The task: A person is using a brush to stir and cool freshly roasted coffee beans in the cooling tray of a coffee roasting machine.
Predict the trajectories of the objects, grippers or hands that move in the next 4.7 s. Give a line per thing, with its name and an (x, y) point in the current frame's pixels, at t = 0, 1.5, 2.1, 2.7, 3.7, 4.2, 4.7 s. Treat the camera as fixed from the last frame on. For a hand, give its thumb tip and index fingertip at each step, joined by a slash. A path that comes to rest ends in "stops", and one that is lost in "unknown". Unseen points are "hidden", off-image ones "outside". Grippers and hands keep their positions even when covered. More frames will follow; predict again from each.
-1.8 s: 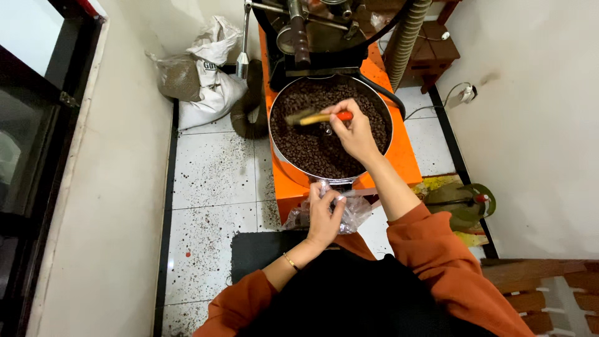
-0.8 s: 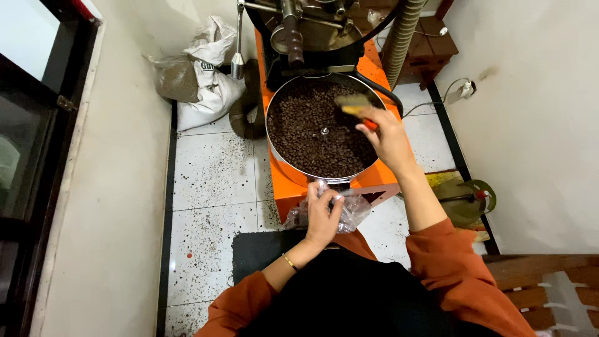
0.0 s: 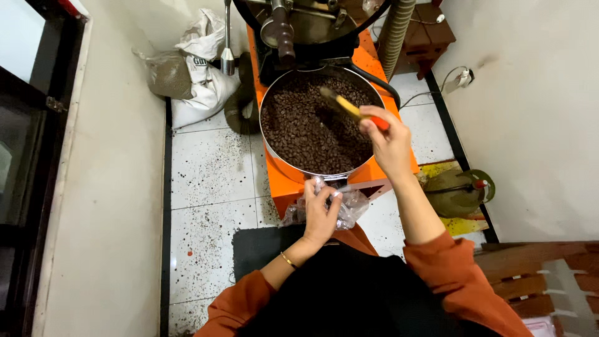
yellow brush with red-tipped handle: (352, 109) (354, 104) (344, 143) (327, 102) (362, 133) (359, 118) (358, 132)
right hand: (361, 118)/(357, 113) (353, 120)/(356, 111) (347, 155)/(347, 150) (336, 111)/(337, 109) (376, 132)/(375, 129) (357, 131)/(360, 124) (369, 143)/(369, 138)

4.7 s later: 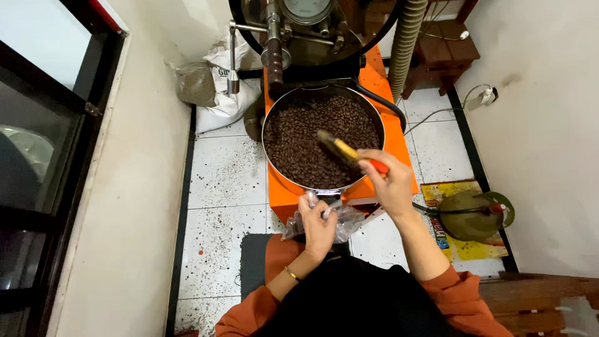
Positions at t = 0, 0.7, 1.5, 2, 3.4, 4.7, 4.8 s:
yellow brush with red-tipped handle: (348, 151) (313, 134) (359, 144) (346, 156) (361, 157) (346, 121) (338, 116)
left hand: (333, 211)/(325, 217) (333, 210)/(326, 217) (331, 204)/(323, 207) (329, 202)/(323, 204) (324, 202)/(324, 192) stops
right hand: (358, 162)/(358, 158) (322, 138)/(322, 136) (370, 149)/(369, 150) (345, 164)/(348, 164) (374, 161)/(370, 160) (355, 131)/(354, 129) (347, 124)/(345, 122)

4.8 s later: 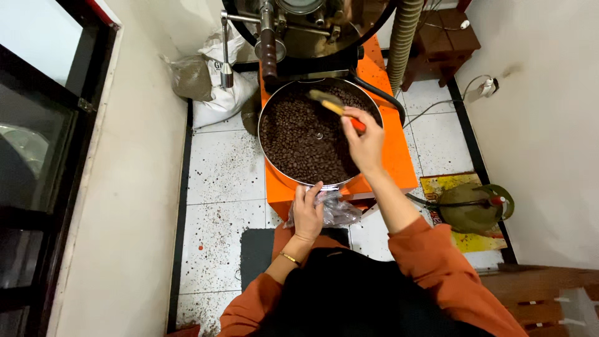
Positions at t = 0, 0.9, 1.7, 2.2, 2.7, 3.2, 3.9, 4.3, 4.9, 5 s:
yellow brush with red-tipped handle: (335, 109) (340, 155) (348, 145) (351, 135) (308, 123) (327, 152) (351, 131) (335, 152) (324, 111) (313, 118)
right hand: (344, 117)/(342, 114) (354, 156)/(355, 153) (348, 163)/(350, 154) (366, 146)/(360, 140) (322, 120)/(324, 118) (339, 152)/(339, 147) (348, 149)/(351, 140) (341, 160)/(341, 158) (332, 122)/(331, 117) (324, 124)/(321, 120)

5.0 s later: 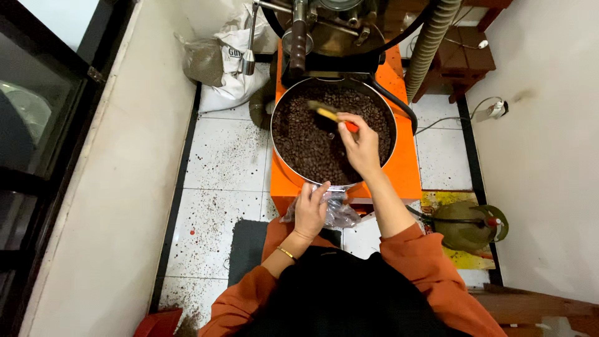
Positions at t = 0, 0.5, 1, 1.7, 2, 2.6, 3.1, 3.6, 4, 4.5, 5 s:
yellow brush with red-tipped handle: (330, 115) (342, 149) (371, 129) (364, 143) (349, 114) (333, 148) (374, 125) (352, 156) (365, 141) (322, 118) (334, 149)
right hand: (340, 123)/(338, 119) (359, 149)/(357, 146) (368, 145)/(370, 136) (378, 151)/(373, 144) (351, 129)/(352, 121) (353, 150)/(353, 145) (375, 140)/(377, 131) (347, 168)/(348, 162) (379, 148)/(373, 145) (327, 129)/(327, 121) (351, 154)/(351, 150)

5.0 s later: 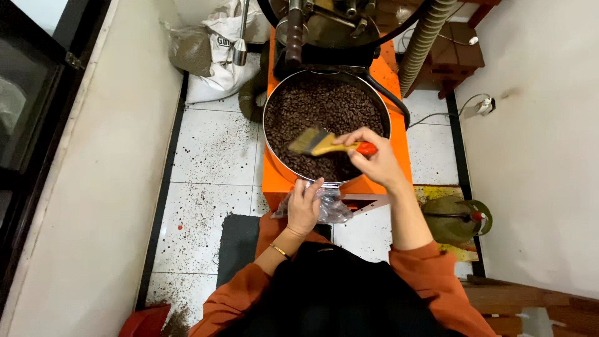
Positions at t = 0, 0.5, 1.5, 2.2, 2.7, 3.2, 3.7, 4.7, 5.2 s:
yellow brush with red-tipped handle: (328, 145) (366, 120) (335, 108) (331, 149) (365, 118) (342, 149) (341, 108) (360, 146) (359, 135)
right hand: (345, 151)/(346, 147) (368, 135)/(368, 127) (336, 120)/(337, 113) (345, 157)/(345, 150) (366, 131)/(367, 126) (344, 158)/(343, 156) (344, 120)/(342, 115) (374, 149)/(374, 145) (355, 145)/(356, 142)

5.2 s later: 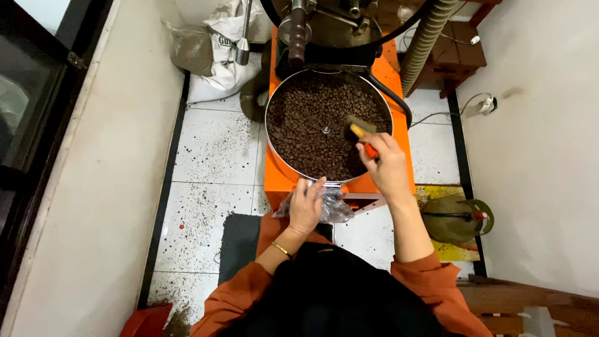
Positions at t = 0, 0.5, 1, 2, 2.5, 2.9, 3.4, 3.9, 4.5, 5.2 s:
yellow brush with red-tipped handle: (361, 135) (347, 153) (349, 101) (361, 127) (354, 139) (352, 138) (320, 113) (336, 149) (361, 122) (339, 131)
right hand: (357, 145)/(358, 141) (356, 155)/(353, 157) (352, 113)/(351, 109) (373, 131)/(374, 127) (353, 150)/(355, 145) (359, 146)/(357, 143) (328, 120)/(330, 114) (349, 154)/(351, 149) (357, 136)/(360, 130) (350, 141)/(348, 138)

